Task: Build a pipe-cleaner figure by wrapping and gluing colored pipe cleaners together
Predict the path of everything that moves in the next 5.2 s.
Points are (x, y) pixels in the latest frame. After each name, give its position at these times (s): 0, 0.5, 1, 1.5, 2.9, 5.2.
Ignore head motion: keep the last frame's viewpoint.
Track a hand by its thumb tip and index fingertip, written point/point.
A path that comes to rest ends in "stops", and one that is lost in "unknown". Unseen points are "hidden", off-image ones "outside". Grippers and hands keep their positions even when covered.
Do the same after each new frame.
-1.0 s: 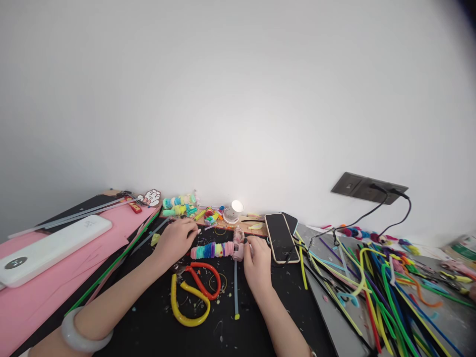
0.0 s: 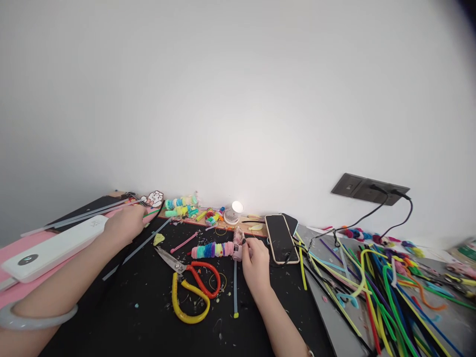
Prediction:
long green pipe cleaner: (113, 234) (109, 216) (170, 185) (179, 239) (217, 214) (119, 239)
long pink pipe cleaner: (102, 245) (94, 228) (118, 238) (142, 248) hidden hidden
long black pipe cleaner: hidden (154, 228) (151, 247) stops
short yellow pipe cleaner: (303, 269) (303, 269) (303, 269) (303, 269) (303, 269) (321, 283)
right hand: (246, 243)/(241, 249) (247, 243)/(243, 252) (247, 244)/(241, 250) (239, 246)/(233, 245) (265, 235)/(263, 232) (327, 287)/(335, 299)

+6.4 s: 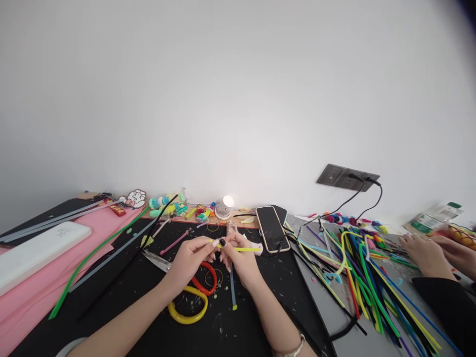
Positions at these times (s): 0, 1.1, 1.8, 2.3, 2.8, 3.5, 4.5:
short yellow pipe cleaner: (239, 249) (238, 248) (240, 237) (236, 239) (237, 240) (228, 235) (233, 235)
left hand: (219, 245)/(217, 256) (215, 239)/(211, 250) (222, 253)/(221, 244) (215, 252)/(223, 251) (220, 250)/(219, 262) (219, 250)/(212, 263) (224, 253)/(214, 266)
right hand: (222, 240)/(224, 246) (222, 240)/(223, 253) (232, 235)/(230, 248) (227, 238)/(227, 255) (226, 240)/(226, 255) (223, 243)/(226, 258) (225, 243)/(229, 259)

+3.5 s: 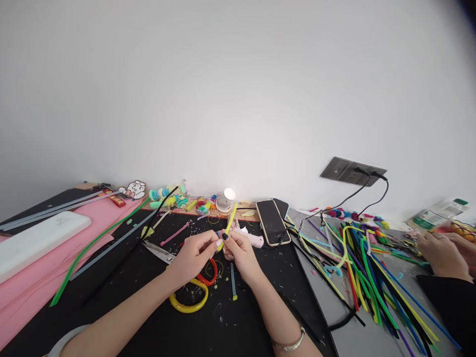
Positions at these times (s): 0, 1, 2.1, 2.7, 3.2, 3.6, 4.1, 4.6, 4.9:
short yellow pipe cleaner: (228, 227) (234, 228) (236, 227) (241, 238) (232, 242) stops
left hand: (220, 242)/(212, 254) (224, 245)/(214, 258) (211, 246)/(224, 250) (220, 237)/(219, 241) (213, 226)/(213, 236) (215, 228)/(214, 234) (213, 228)/(214, 233) (221, 242)/(213, 253) (229, 259)/(214, 264)

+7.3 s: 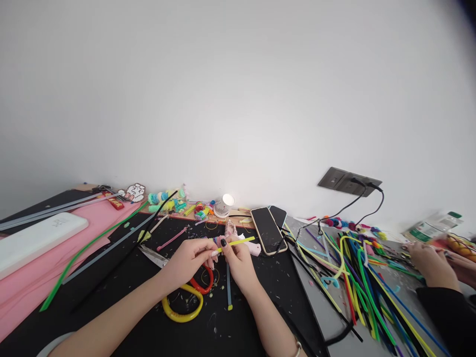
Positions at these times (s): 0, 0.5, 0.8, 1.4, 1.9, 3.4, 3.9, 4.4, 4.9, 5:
short yellow pipe cleaner: (235, 243) (234, 243) (233, 249) (232, 252) (232, 248) (232, 248) (229, 250) (231, 249) stops
left hand: (216, 250)/(215, 260) (216, 241)/(217, 244) (215, 240)/(220, 236) (214, 241)/(221, 239) (216, 243)/(223, 240) (212, 239)/(217, 238) (215, 242)/(211, 257) stops

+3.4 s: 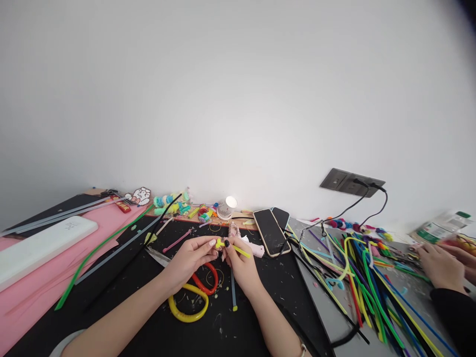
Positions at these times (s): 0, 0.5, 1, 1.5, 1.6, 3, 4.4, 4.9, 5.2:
short yellow pipe cleaner: (236, 249) (233, 251) (235, 250) (235, 248) (235, 248) (235, 249) (194, 209) stops
scissors with red and yellow handles: (188, 284) (188, 284) (188, 284) (188, 284) (188, 284) (188, 284) (232, 246) (218, 259) (218, 260)
left hand: (216, 240)/(221, 240) (219, 243)/(216, 258) (217, 243)/(213, 259) (219, 246)/(217, 261) (219, 246)/(216, 261) (216, 244)/(213, 258) (178, 218)/(181, 230) stops
right hand: (226, 241)/(222, 253) (223, 245)/(218, 252) (224, 243)/(222, 255) (225, 242)/(224, 253) (226, 242)/(224, 253) (226, 242)/(222, 252) (219, 262)/(226, 258) (214, 268)/(221, 260) (213, 270)/(223, 265)

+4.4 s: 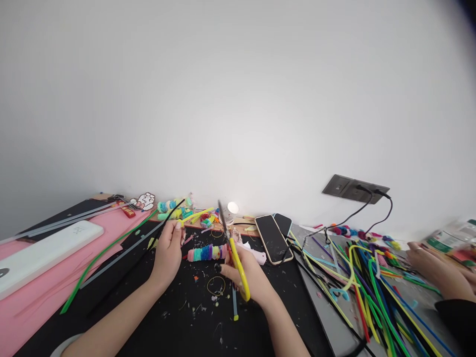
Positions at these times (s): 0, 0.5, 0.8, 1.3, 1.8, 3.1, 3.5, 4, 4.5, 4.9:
short yellow pipe cleaner: (196, 215) (199, 215) (197, 214) (217, 228) (217, 227) (214, 239) (214, 239) (214, 239) (214, 239) hidden
scissors with red and yellow handles: (234, 253) (219, 266) (219, 267) (215, 267) (214, 267) (210, 267) (195, 290) (198, 288) stops
multicolored pipe-cleaner figure: (207, 254) (207, 254) (207, 254) (207, 254) (207, 254) (207, 254) (207, 254) (210, 253) (211, 252) (211, 236)
small yellow pipe-cleaner coil: hidden hidden hidden hidden hidden (175, 221) (203, 235) (221, 259) (245, 239) (237, 240)
left hand: (180, 223)/(183, 236) (184, 225)/(186, 236) (182, 225)/(186, 235) (200, 233)/(200, 246) (199, 235)/(199, 248) (177, 225)/(181, 230) (199, 238)/(202, 241) (219, 259)/(216, 271) (209, 250)/(210, 239) (209, 243)/(209, 232)
right hand: (220, 269)/(227, 265) (215, 275)/(222, 267) (214, 277)/(224, 272) (216, 274)/(221, 269) (216, 272)/(220, 269) (214, 274)/(217, 263) (202, 293)/(203, 279) (225, 254)/(223, 267) (246, 241)/(244, 248) (240, 244)/(237, 243)

